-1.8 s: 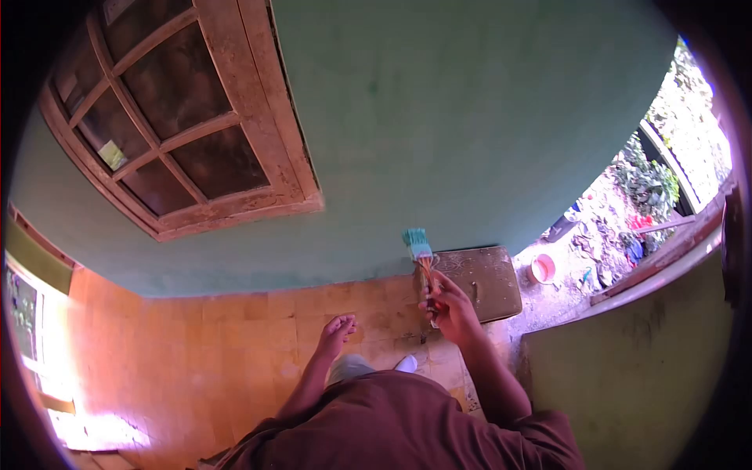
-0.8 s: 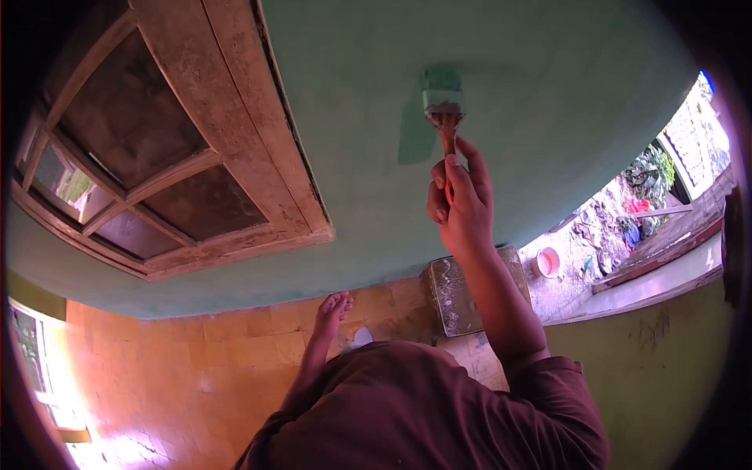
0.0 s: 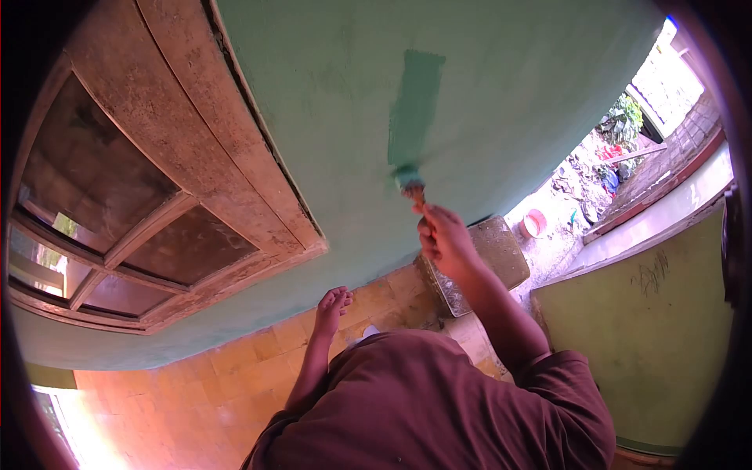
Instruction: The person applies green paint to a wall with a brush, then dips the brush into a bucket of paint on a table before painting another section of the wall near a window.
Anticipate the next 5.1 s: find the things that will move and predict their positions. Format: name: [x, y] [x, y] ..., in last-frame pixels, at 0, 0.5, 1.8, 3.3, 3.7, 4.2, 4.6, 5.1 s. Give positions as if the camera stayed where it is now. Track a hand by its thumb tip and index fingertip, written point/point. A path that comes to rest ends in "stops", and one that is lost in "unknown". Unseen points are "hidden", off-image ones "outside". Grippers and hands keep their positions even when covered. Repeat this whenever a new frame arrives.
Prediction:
wooden-handled paintbrush: [416, 194] [407, 202] [371, 228] [366, 145] [363, 76] [406, 64] [404, 205] [476, 48]
right hand: [428, 208]/[416, 216] [420, 220]/[405, 221] [384, 237]/[374, 246] [406, 193]/[385, 149] [438, 100]/[406, 84] [446, 127]/[436, 68] [431, 225]/[418, 199] [520, 96]/[506, 55]

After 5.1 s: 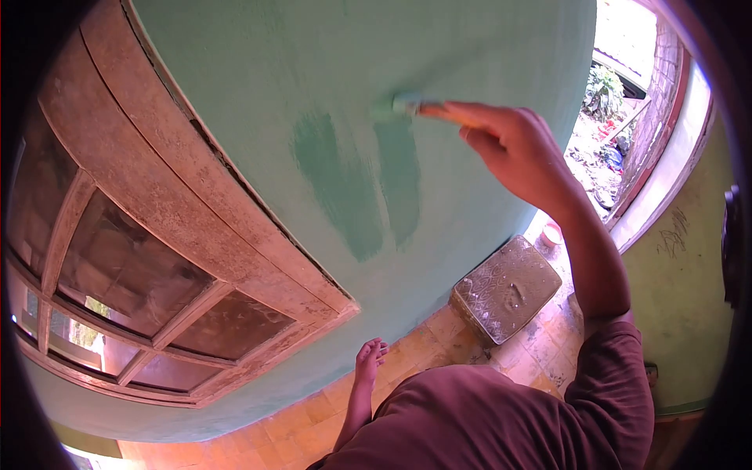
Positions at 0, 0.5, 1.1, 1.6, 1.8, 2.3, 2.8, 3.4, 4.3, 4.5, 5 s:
wooden-handled paintbrush: [423, 109] [415, 213] [399, 115] [373, 211] [384, 222] [293, 12] [353, 211] outside outside outside [385, 185]
left hand: [377, 343]/[380, 339] [377, 343]/[381, 340] [381, 341]/[385, 338] [379, 346]/[382, 342] [377, 343]/[381, 340] [381, 345]/[385, 342] [379, 347]/[383, 343] [374, 352]/[377, 348] [372, 360]/[375, 356] [371, 362]/[374, 357] [368, 369]/[370, 364]
right hand: [472, 137]/[449, 105] [441, 246]/[430, 215] [450, 158]/[427, 122] [412, 249]/[390, 216] [425, 248]/[406, 219] [356, 63]/[325, 19] [408, 220]/[382, 192] outside outside outside [430, 179]/[413, 173]

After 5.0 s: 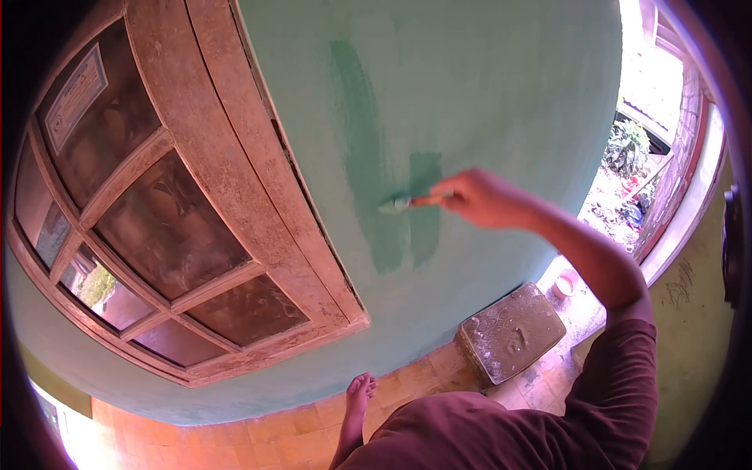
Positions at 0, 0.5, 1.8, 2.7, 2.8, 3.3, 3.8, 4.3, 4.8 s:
wooden-handled paintbrush: [412, 202] [435, 110] [414, 403] outside outside hidden hidden outside outside
left hand: [366, 377]/[369, 374] [381, 382]/[383, 378] outside outside outside outside unknown
right hand: [448, 202]/[436, 196] [465, 150]/[456, 121] [423, 406]/[419, 401] outside outside unknown

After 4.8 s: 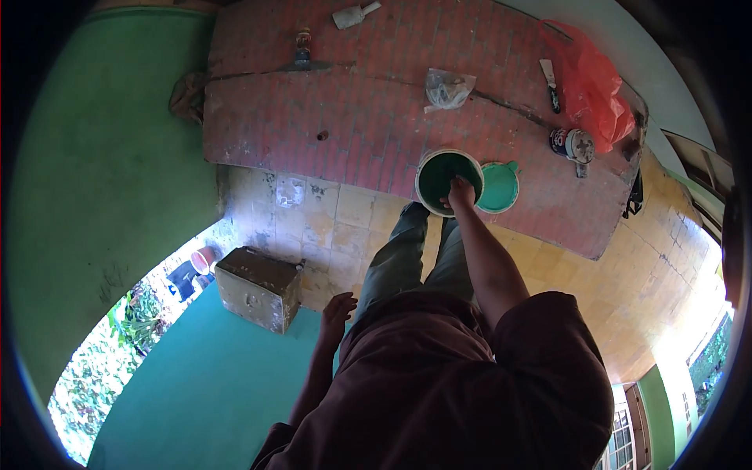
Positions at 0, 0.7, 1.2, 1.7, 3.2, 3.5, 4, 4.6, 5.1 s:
wooden-handled paintbrush: [451, 188] [470, 199] [477, 208] [520, 216] [506, 218] [517, 243] [536, 355] outside [355, 453]
left hand: [348, 300]/[351, 294] [349, 280]/[353, 273] [355, 281]/[359, 273] [358, 281]/[359, 273] [341, 284]/[341, 276] [352, 260]/[356, 251] [421, 275]/[419, 269] [460, 346]/[464, 339] [425, 385]/[428, 378]
right hand: [452, 180]/[456, 175] [500, 211]/[487, 205] [505, 226]/[493, 218] [538, 229]/[529, 222] [519, 224]/[510, 220] [530, 269]/[522, 256] [529, 383]/[532, 369] outside [333, 446]/[342, 449]

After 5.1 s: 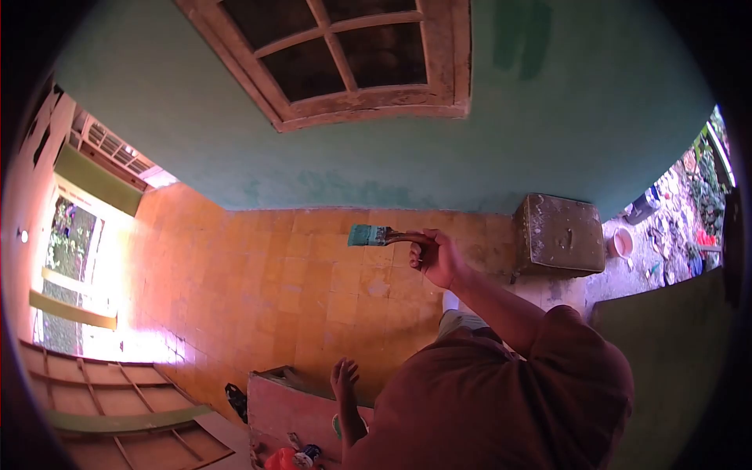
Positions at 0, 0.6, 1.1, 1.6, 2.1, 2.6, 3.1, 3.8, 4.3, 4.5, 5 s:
wooden-handled paintbrush: [387, 236] [487, 142] [501, 131] [489, 115] [495, 85] [491, 137] [505, 81] [521, 76] [511, 133] [516, 97] [518, 122]
left hand: [344, 363]/[345, 358] [400, 253]/[400, 254] [408, 197]/[410, 200] [382, 146]/[384, 150] [408, 141]/[410, 145] [414, 103]/[416, 103] [432, 35]/[427, 22] stops
right hand: [426, 230]/[410, 234] [516, 160]/[506, 155] [504, 144]/[502, 143] [489, 122]/[486, 127] [498, 93]/[494, 99] [491, 142]/[493, 151] [507, 89]/[504, 95] [525, 85]/[521, 89] [513, 136]/[513, 145] [520, 104]/[518, 112] [522, 127]/[521, 135]

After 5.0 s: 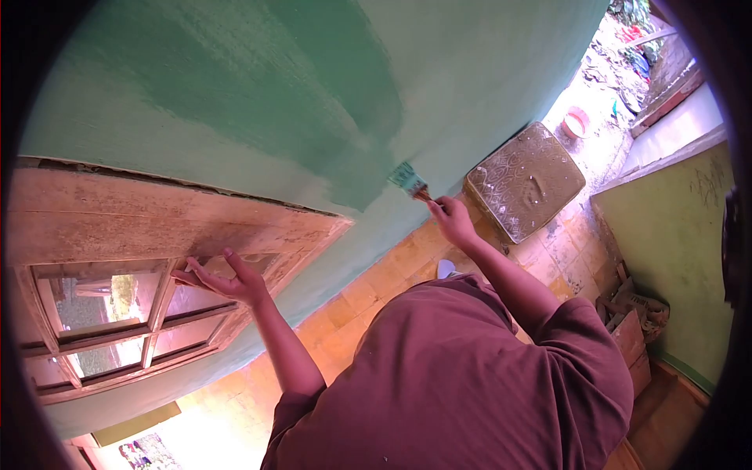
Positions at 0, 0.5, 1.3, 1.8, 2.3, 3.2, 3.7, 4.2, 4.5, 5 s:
wooden-handled paintbrush: [419, 192] [416, 148] [436, 139] [448, 169] [446, 146] [437, 106] [439, 111] [433, 95] [447, 157] [448, 34]
right hand: [430, 202]/[435, 207] [434, 174]/[429, 177] [450, 158]/[444, 168] [456, 178]/[464, 189] [460, 157]/[459, 170] [460, 135]/[463, 135] [464, 121]/[479, 129] [457, 132]/[461, 113] [460, 172]/[461, 170] [477, 79]/[453, 78]

